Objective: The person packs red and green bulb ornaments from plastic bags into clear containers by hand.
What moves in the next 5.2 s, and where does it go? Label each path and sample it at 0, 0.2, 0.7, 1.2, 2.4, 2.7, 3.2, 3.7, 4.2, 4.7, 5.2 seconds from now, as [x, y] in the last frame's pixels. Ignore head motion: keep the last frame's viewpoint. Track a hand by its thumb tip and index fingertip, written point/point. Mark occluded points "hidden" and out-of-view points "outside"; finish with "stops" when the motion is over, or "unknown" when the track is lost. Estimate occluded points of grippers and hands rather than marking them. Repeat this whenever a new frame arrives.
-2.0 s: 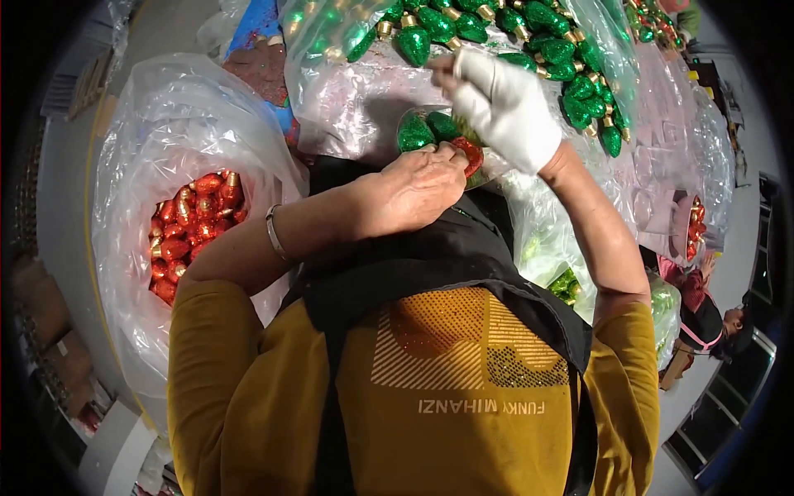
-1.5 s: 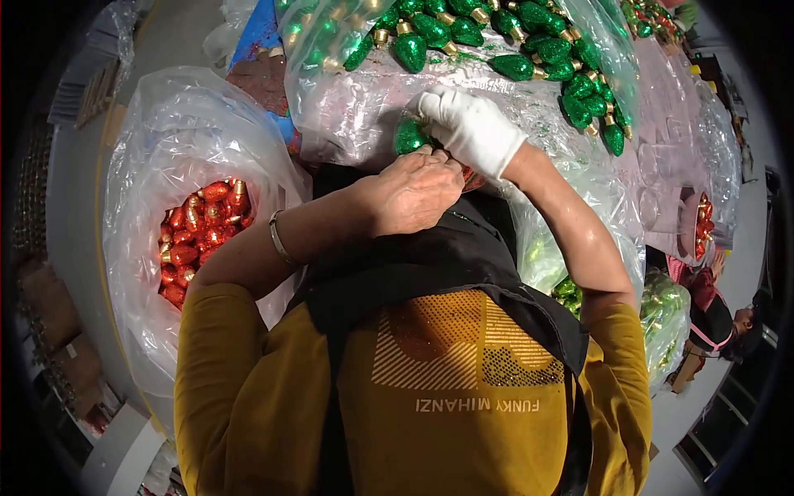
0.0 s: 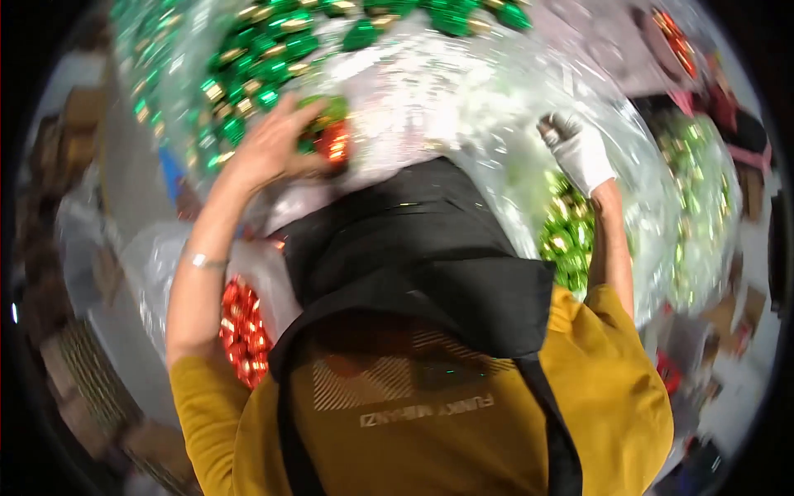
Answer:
clear plastic container: [318, 134] [330, 111] [309, 154] [309, 154] [309, 154] [309, 154] [307, 149] [313, 146] [316, 152] [320, 154] [314, 174]
red glitter bulb: hidden hidden hidden hidden [276, 140] [275, 140] [281, 132] [285, 127] [292, 141] hidden hidden
dark green glitter bulb: [362, 35] [362, 35] [362, 35] [353, 37] [297, 102] [285, 121] [291, 103] [294, 105] [293, 119] [304, 110] [315, 142]
lime green glitter bulb: hidden hidden hidden hidden [364, 123] [363, 119] [348, 115] [332, 111] [317, 107] [315, 152] [319, 191]
left hand: [319, 168]/[319, 99] [309, 143]/[318, 75] [257, 201]/[239, 159] [281, 313]/[266, 305] [285, 151]/[260, 125] [279, 143]/[262, 121] [284, 142]/[267, 117] [281, 131]/[275, 98] [290, 124]/[282, 99] [299, 127]/[295, 96] [312, 146]/[306, 109]
right hand: [545, 140]/[546, 132] [578, 223]/[580, 224] [557, 181]/[559, 177] [376, 34]/[358, 14] [307, 112]/[302, 77] [298, 134]/[297, 102] [313, 121]/[322, 84] [300, 111]/[314, 82] [270, 85]/[288, 90] [324, 135]/[334, 121] [344, 188]/[338, 173]

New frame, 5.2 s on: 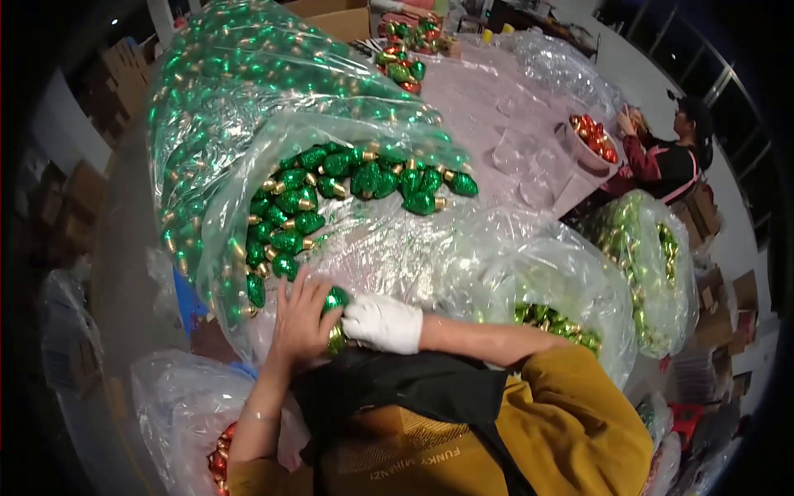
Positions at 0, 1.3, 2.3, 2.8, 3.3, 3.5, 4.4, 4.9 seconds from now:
clear plastic container: [333, 325] [443, 79] hidden hidden [456, 79] [456, 79] hidden hidden
clear plastic container: hidden hidden [329, 274] [330, 274] [330, 274] [334, 275] [351, 279] [340, 282]
red glitter bulb: hidden hidden [262, 438] [259, 311] hidden hidden [313, 266] [318, 287]
dark green glitter bulb: hidden hidden hidden hidden hidden hidden [320, 257] [331, 308]
left hand: [331, 303]/[326, 274] [220, 331]/[219, 334] [268, 444]/[262, 443] [271, 308]/[268, 301] [289, 260]/[256, 253] [278, 268]/[259, 261] [335, 267]/[315, 239] [317, 296]/[309, 276]
right hand: [356, 336]/[352, 324] [454, 70]/[463, 63] [366, 290]/[354, 276] [542, 293]/[540, 293] [503, 342]/[501, 336] [507, 327]/[505, 322] [353, 278]/[351, 258] [361, 295]/[363, 281]

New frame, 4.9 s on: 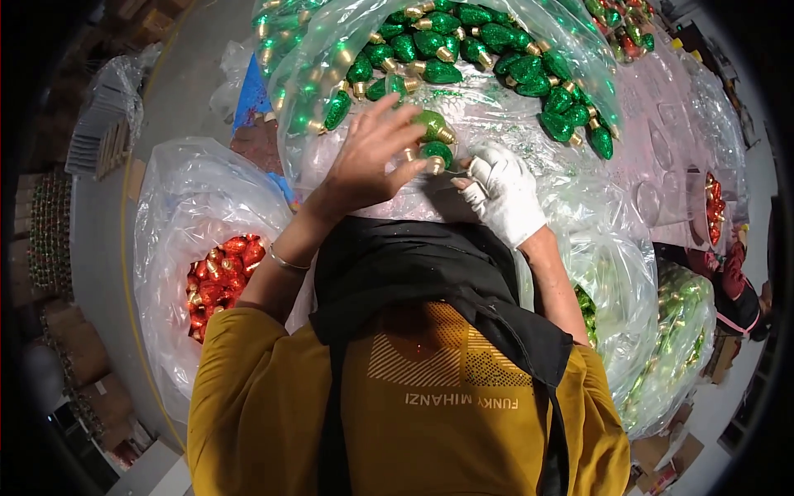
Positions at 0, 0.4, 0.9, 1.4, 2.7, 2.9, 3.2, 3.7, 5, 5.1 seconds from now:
clear plastic container: [433, 151] [430, 154] [424, 165] [428, 169] [435, 200] [441, 201] [445, 199] [445, 192] stops
red glitter bulb: [418, 143] [412, 163] hidden hidden [403, 208] [404, 211] [424, 204] [424, 204] [427, 194] [434, 197]
lime green glitter bulb: [431, 125] [431, 125] [410, 138] hidden [402, 162] [404, 163] [407, 165] [411, 167] [413, 167] [419, 165]
left hand: [412, 152]/[416, 125] [401, 163]/[407, 152] [394, 157]/[402, 148] [392, 161]/[398, 155] [376, 195]/[391, 182] [377, 196]/[393, 183] [385, 197]/[399, 185] [392, 195]/[408, 184] [397, 182]/[403, 171] [398, 180]/[404, 168]
right hand: [461, 179]/[471, 166] [476, 171]/[482, 167] [433, 180]/[428, 176] [414, 180]/[409, 173] [426, 216]/[417, 209] [414, 211]/[409, 205] [415, 190]/[410, 182] [421, 171]/[419, 162] [426, 169]/[417, 161] [429, 170]/[420, 161]

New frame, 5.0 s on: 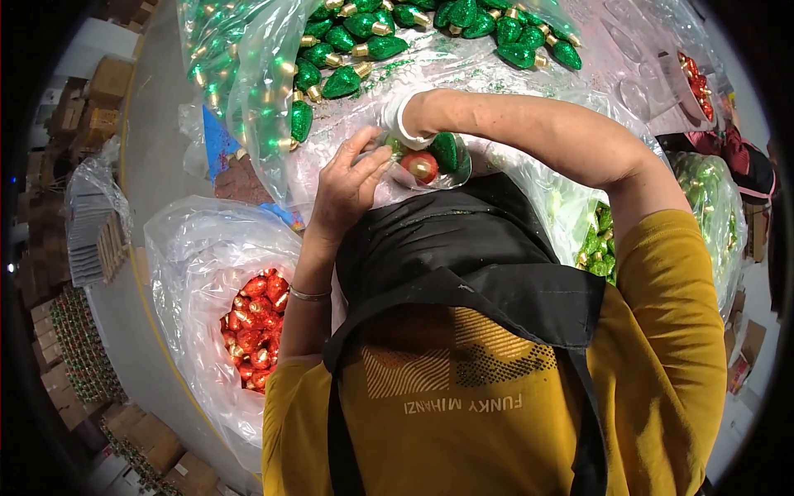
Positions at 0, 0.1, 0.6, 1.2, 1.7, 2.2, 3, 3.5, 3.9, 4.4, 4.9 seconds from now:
clear plastic container: [428, 160] [432, 156] [424, 152] [433, 152] [422, 149] [425, 155] [425, 144] [427, 141] [434, 140] [428, 147] [367, 141]
lime green glitter bulb: [396, 146] [401, 142] [400, 129] [401, 129] [402, 128] [399, 136] [397, 136] [394, 139] [404, 134] [382, 129] [339, 123]
left hand: [384, 164]/[385, 150] [384, 161]/[385, 147] [381, 158]/[384, 142] [388, 160]/[393, 142] [386, 160]/[390, 139] [403, 182]/[407, 167] [398, 178]/[403, 167] [396, 173]/[404, 161] [402, 170]/[415, 157] [394, 169]/[407, 154] [338, 182]/[346, 168]
right hand: [409, 143]/[398, 139] [412, 143]/[401, 138] [430, 169]/[420, 161] [421, 154]/[413, 149] [418, 109]/[405, 102] [422, 135]/[415, 133] [412, 137]/[405, 132] [402, 139]/[397, 135] [410, 134]/[402, 128] [412, 151]/[406, 147] [608, 161]/[610, 160]

